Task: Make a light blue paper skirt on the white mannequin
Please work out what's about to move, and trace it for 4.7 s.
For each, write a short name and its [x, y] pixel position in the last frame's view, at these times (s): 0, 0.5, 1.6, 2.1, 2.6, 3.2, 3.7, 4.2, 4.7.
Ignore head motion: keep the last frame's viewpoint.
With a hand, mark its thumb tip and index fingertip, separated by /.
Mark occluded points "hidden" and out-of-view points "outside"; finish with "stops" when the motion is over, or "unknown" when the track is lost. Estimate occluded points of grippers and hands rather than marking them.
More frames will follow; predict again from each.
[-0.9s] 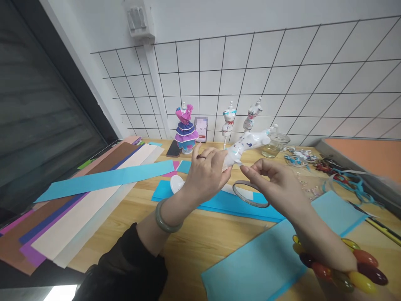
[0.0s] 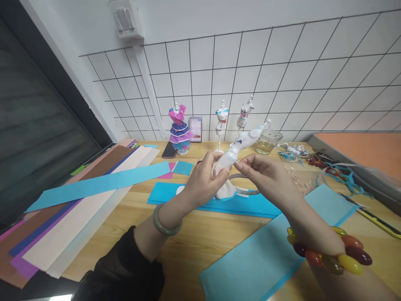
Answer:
white mannequin with cream skirt: [227, 161] [230, 162] [227, 169] [225, 170] [219, 169] [212, 170] [212, 170] [217, 170] [223, 174]
roll of white double-sided tape: [244, 184] [245, 187] [243, 194] [240, 194] [244, 202] [246, 192] [262, 200] [261, 200] [259, 202]
left hand: [230, 169]/[228, 159] [233, 172]/[229, 161] [231, 170]/[228, 168] [237, 180]/[226, 171] [230, 174]/[222, 169] [222, 169]/[216, 171] [220, 164]/[217, 169] [223, 165]/[223, 168] [225, 169]/[228, 173]
right hand: [235, 163]/[240, 171] [236, 166]/[232, 163] [233, 175]/[230, 179] [231, 177]/[232, 188] [228, 181]/[221, 177] [230, 180]/[232, 183] [237, 176]/[241, 184] [236, 173]/[241, 185] [235, 175]/[243, 187]

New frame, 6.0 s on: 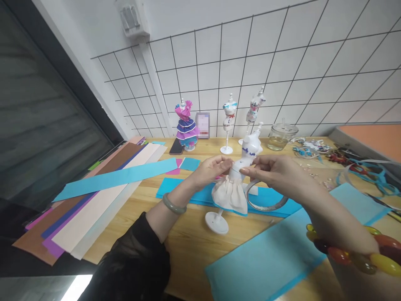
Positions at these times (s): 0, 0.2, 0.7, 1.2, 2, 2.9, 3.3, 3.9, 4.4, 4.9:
white mannequin with cream skirt: [237, 174] [237, 174] [232, 166] [230, 163] [233, 162] [231, 158] [233, 154] [227, 153] [216, 148] [232, 155]
roll of white double-sided tape: [267, 194] [267, 192] [264, 189] [263, 189] [261, 189] [262, 194] [266, 197] [235, 197] [225, 195] [219, 202]
left hand: [235, 162]/[235, 166] [244, 180]/[241, 166] [237, 172]/[238, 156] [231, 169]/[234, 155] [238, 168]/[240, 156] [239, 167]/[231, 150] [239, 167]/[228, 148] [232, 159]/[223, 147] [219, 157]/[211, 142] [234, 162]/[225, 147]
right hand: [239, 169]/[245, 174] [238, 169]/[246, 175] [241, 170]/[247, 179] [237, 175]/[246, 186] [237, 164]/[251, 175] [237, 165]/[248, 178] [236, 167]/[242, 166] [237, 172]/[235, 158] [227, 175]/[227, 164] [245, 166]/[243, 168]

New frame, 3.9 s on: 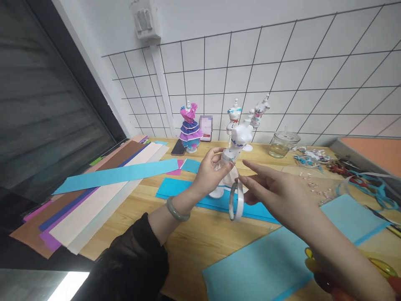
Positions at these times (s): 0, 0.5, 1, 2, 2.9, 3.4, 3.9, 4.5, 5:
white mannequin with cream skirt: [230, 156] [220, 151] [236, 159] [239, 163] [243, 170] [281, 223] [239, 171] [240, 173] [226, 162]
roll of white double-sided tape: [236, 201] [227, 198] [220, 204] [220, 206] [207, 203] [221, 235] [227, 215] [241, 197] [223, 192]
left hand: [235, 163]/[227, 151] [223, 160]/[215, 145] [237, 166]/[229, 150] [243, 165]/[235, 155] [243, 163]/[249, 156] [280, 228]/[282, 179] [242, 178]/[239, 145] [235, 175]/[264, 169] [231, 166]/[230, 134]
right hand: [240, 176]/[238, 162] [230, 178]/[230, 168] [249, 170]/[246, 172] [253, 166]/[251, 172] [267, 162]/[267, 166] [236, 172]/[234, 174] unknown

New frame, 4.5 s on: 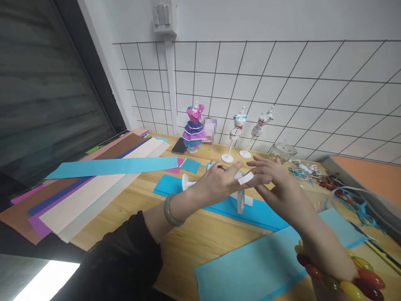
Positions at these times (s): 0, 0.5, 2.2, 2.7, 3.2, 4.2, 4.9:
white mannequin with cream skirt: [241, 178] [230, 166] [222, 168] [224, 170] [234, 177] [232, 180] [235, 175]
roll of white double-sided tape: [241, 201] [224, 194] [229, 195] [229, 195] [229, 203] [227, 205] [227, 201]
black and yellow thread snips: [374, 247] [374, 247] [377, 243] [356, 234] [324, 221] [265, 230] [276, 228]
left hand: [235, 180]/[266, 177] [233, 171]/[238, 140] [230, 171]/[244, 149] [233, 175]/[245, 151] [241, 183]/[251, 158] [231, 180]/[243, 175] [231, 178]/[242, 179]
right hand: [251, 178]/[249, 177] [252, 180]/[246, 181] [387, 259]/[391, 267] unknown

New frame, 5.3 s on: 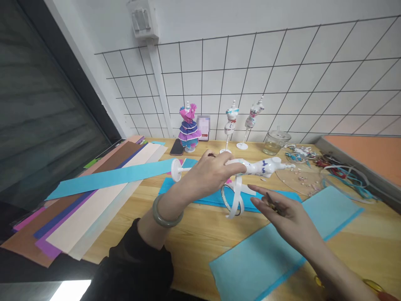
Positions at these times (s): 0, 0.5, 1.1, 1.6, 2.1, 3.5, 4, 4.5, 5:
roll of white double-sided tape: [232, 199] [229, 195] [230, 202] [229, 198] [242, 197] [245, 206] stops
black and yellow thread snips: [274, 205] [249, 197] [253, 199] [248, 197] [263, 208] [271, 200] [265, 197] stops
left hand: [233, 171]/[243, 171] [232, 170]/[240, 169] [234, 174]/[245, 173] [234, 174]/[243, 173] [236, 172]/[243, 168] [241, 170]/[242, 158] [241, 172]/[253, 166] [245, 172]/[245, 160] [241, 170]/[242, 160]
right hand: [252, 198]/[247, 188] [232, 197]/[228, 199] [235, 192]/[234, 193] [232, 195]/[232, 205] [245, 200]/[238, 193] [248, 195]/[242, 199] [246, 192]/[245, 206] [242, 194]/[242, 204] [242, 194]/[241, 187]

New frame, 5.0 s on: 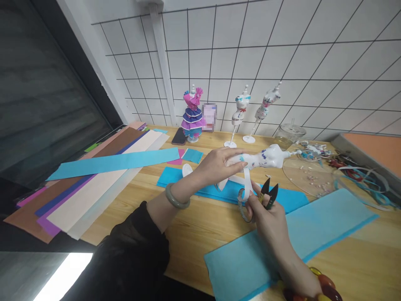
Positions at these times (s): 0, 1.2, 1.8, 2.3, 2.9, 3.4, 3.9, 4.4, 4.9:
white mannequin with cream skirt: [241, 162] [246, 170] [242, 163] [242, 158] [246, 164] [247, 165] [248, 167] stops
roll of white double-sided tape: [246, 205] [245, 195] [240, 194] [224, 190] [228, 198] [226, 193] [232, 198] [231, 198] [235, 195]
black and yellow thread snips: [269, 195] [265, 202] [262, 202] [265, 182] [260, 181] [258, 182] [260, 183] [261, 185] [267, 198]
left hand: [247, 165]/[249, 153] [247, 172]/[257, 165] [241, 168]/[253, 158] [242, 161]/[255, 156] [244, 165]/[260, 160] [246, 166]/[262, 162] [246, 168]/[264, 164] stops
right hand: [245, 190]/[244, 183] [244, 196]/[242, 203] [246, 196]/[240, 196] [267, 187]/[264, 193] [265, 185]/[270, 203] [263, 185]/[274, 207] [265, 188]/[274, 208] [267, 189]/[268, 205] [254, 198]/[252, 199]

